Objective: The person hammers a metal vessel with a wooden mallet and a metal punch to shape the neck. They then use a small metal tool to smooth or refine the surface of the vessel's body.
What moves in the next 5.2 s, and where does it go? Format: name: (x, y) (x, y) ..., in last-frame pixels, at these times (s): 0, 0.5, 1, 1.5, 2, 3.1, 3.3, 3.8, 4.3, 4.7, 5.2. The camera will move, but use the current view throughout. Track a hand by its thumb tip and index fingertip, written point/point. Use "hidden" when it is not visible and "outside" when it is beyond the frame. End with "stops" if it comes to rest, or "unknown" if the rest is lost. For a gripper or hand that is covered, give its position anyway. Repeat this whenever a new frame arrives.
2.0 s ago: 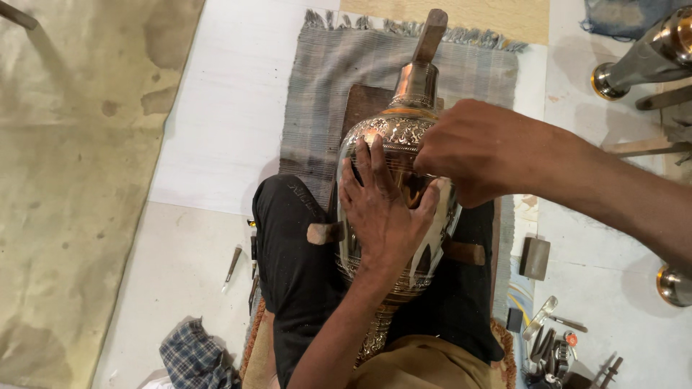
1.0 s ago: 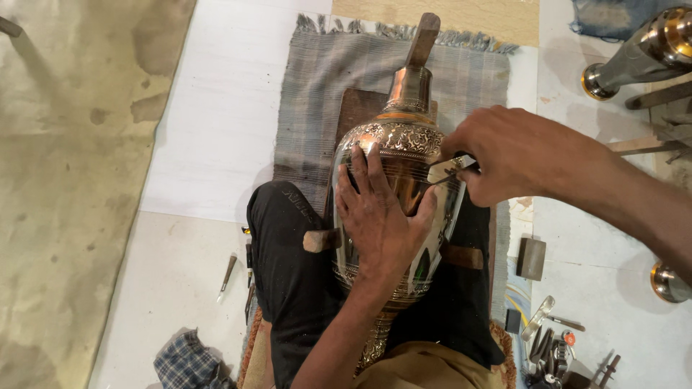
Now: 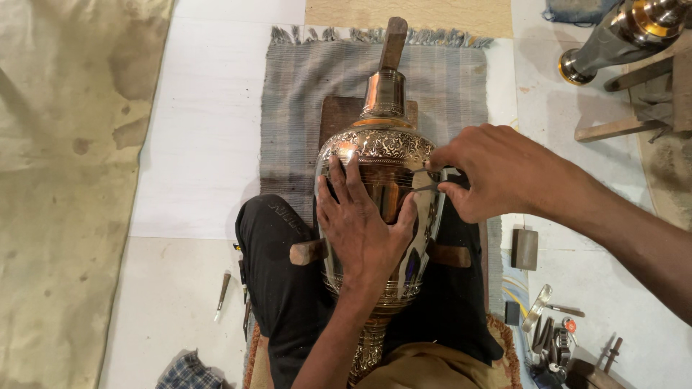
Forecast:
engraved shiny brass vase: (379, 213) (379, 211) (379, 213) (379, 214) (363, 208) (349, 205) (349, 197) (358, 193) (372, 208) (379, 219) (363, 217)
dark metal divider compass: (441, 178) (435, 185) (426, 187) (415, 192) hidden (409, 183) (396, 191) (412, 207) (445, 206) (463, 205) (453, 209)
left hand: (409, 198)/(349, 156) (410, 198)/(350, 157) (411, 199)/(352, 157) (414, 203)/(350, 157) (409, 203)/(341, 156) (409, 208)/(338, 155) (410, 208)/(338, 155) (411, 209)/(343, 157) (410, 216)/(342, 160) (377, 174)/(312, 142) (316, 138)/(331, 150)
right hand: (445, 193)/(435, 166) (443, 202)/(440, 181) (452, 206)/(446, 192) (443, 188)/(456, 172) (444, 169)/(442, 157) (418, 198)/(424, 178) (427, 219)/(420, 208) (430, 226)/(450, 214) (439, 181)/(436, 173) (470, 186)/(457, 195) (440, 194)/(442, 213)

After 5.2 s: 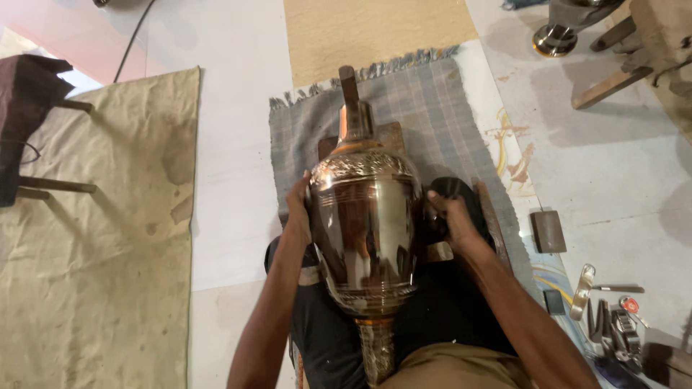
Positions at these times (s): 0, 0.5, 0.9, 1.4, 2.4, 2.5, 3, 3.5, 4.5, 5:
engraved shiny brass vase: (363, 229) (365, 229) (365, 223) (352, 220) (346, 217) stops
dark metal divider compass: (446, 203) (450, 203) (454, 203) (412, 203) (349, 180) (350, 180) (349, 179) (385, 178) (396, 181) (382, 184)
left hand: (304, 174)/(325, 180) (304, 182)/(332, 188) (332, 197)/(302, 183) (383, 201)/(309, 178) (377, 201)/(308, 176) (377, 200)/(309, 176) (376, 199)/(310, 177) (377, 200)/(310, 177) (379, 203)/(317, 179) (380, 205)/(314, 178)
right hand: (430, 193)/(436, 209) (429, 201)/(437, 212) (434, 207)/(444, 205) (401, 214)/(398, 186) (377, 186)/(370, 186) (378, 186)/(372, 186) (382, 182)/(382, 183) (394, 182)/(382, 169) (399, 194)/(393, 176) (400, 198)/(390, 180)

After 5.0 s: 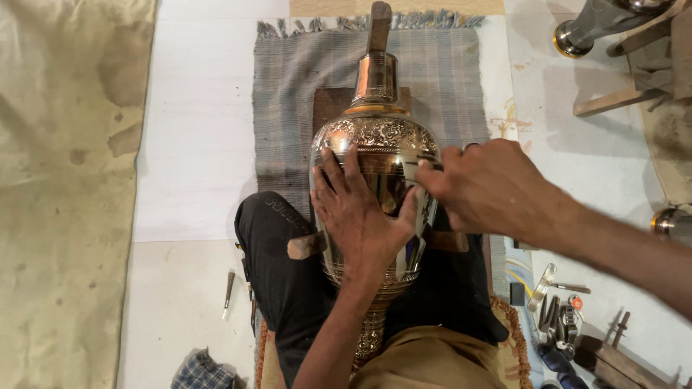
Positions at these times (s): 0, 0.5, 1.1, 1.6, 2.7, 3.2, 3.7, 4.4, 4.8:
engraved shiny brass vase: (374, 203) (363, 204) (355, 203) (356, 207) (361, 195) (373, 208) (365, 203) (374, 208) (381, 209)
dark metal divider compass: (423, 170) (428, 176) (434, 183) (422, 181) hidden (487, 157) (430, 191) (484, 207) (465, 212)
left hand: (413, 193)/(346, 147) (412, 199)/(344, 148) (414, 201)/(342, 156) (417, 204)/(347, 158) (413, 206)/(349, 154) (409, 194)/(325, 153) (312, 125)/(327, 137) (341, 162)/(310, 139) (417, 193)/(345, 148)
right hand: (441, 190)/(432, 167) (433, 165)/(445, 155) (426, 195)/(439, 182) (423, 197)/(440, 183) (460, 172)/(483, 169) (482, 153)/(470, 149) (434, 179)/(426, 181) (478, 211)/(468, 212) (448, 220)/(457, 187)

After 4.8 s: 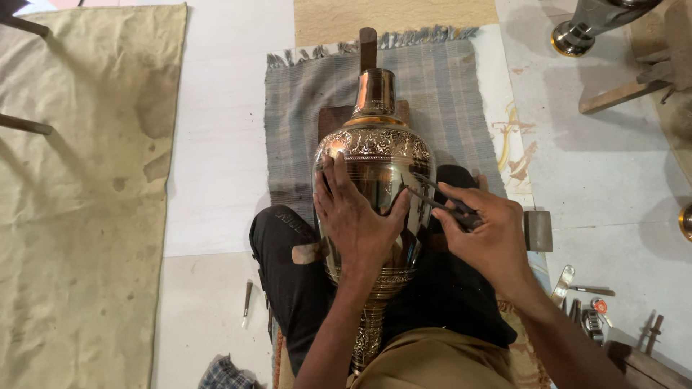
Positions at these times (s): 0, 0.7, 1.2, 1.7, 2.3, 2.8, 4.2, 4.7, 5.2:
engraved shiny brass vase: (374, 209) (368, 207) (367, 207) (367, 206) (368, 203) (369, 202) (362, 207) (351, 200) (342, 196)
dark metal divider compass: (450, 205) (411, 181) (384, 164) (383, 161) (432, 170) (429, 172) (404, 190) (412, 185) (421, 179)
right hand: (435, 214)/(440, 183) (443, 187)/(425, 180) (421, 180)/(406, 175) (424, 172)/(423, 170) (439, 181)/(428, 163) (434, 186)/(428, 164) (427, 194)/(435, 168) (422, 170)/(422, 154) (414, 188)/(425, 173)

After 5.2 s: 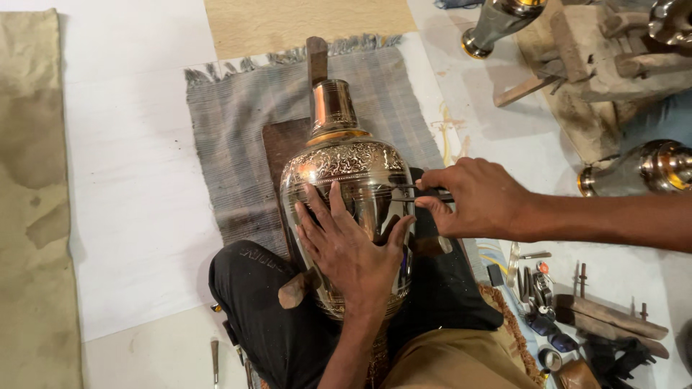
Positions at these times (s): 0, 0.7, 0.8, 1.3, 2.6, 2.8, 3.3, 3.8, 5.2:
engraved shiny brass vase: (349, 224) (354, 227) (353, 225) (352, 215) (359, 227) (348, 226) (337, 222) (353, 226) (373, 221)
dark metal divider compass: (426, 193) (406, 191) (400, 198) (396, 211) hidden hidden (400, 200) (431, 197) (405, 186)
left hand: (413, 218)/(331, 184) (419, 221)/(334, 182) (417, 222)/(335, 180) (405, 213)/(334, 178) (382, 193)/(311, 181) (339, 156)/(291, 153) (275, 157)/(295, 165) (293, 183)/(276, 170) (404, 199)/(334, 177)
right hand: (423, 204)/(426, 187) (419, 216)/(423, 198) (421, 223)/(419, 207) (422, 232)/(416, 218) (395, 182)/(384, 190) (378, 183)/(370, 192) (401, 176)/(408, 196) (417, 198)/(416, 209) (444, 205)/(413, 187)

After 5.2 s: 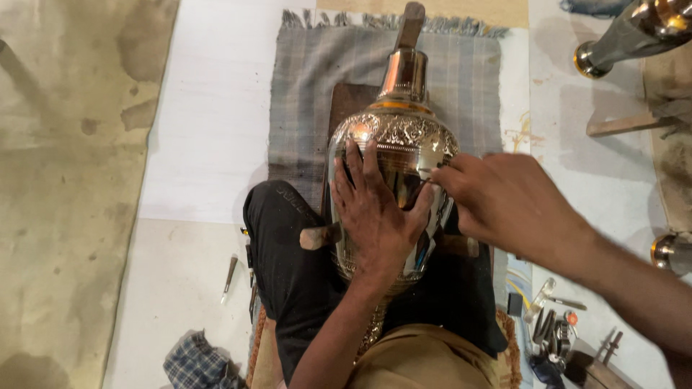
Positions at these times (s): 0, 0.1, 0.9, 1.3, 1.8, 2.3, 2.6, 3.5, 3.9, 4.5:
engraved shiny brass vase: (393, 198) (390, 196) (392, 203) (392, 197) (392, 198) (393, 199) (393, 198) (383, 197) (375, 195) (372, 191)
dark metal divider compass: (435, 173) (436, 173) (443, 171) (447, 170) (467, 177) (467, 177) (468, 175) (447, 167) (438, 163) (448, 197)
right hand: (467, 203)/(442, 176) (461, 193)/(444, 180) (455, 188)/(435, 178) (468, 183)/(458, 165) (466, 192)/(465, 170) (466, 193)/(465, 172) (468, 191)/(463, 169) (449, 172)/(458, 159) (457, 172)/(438, 158) (445, 208)/(443, 176)

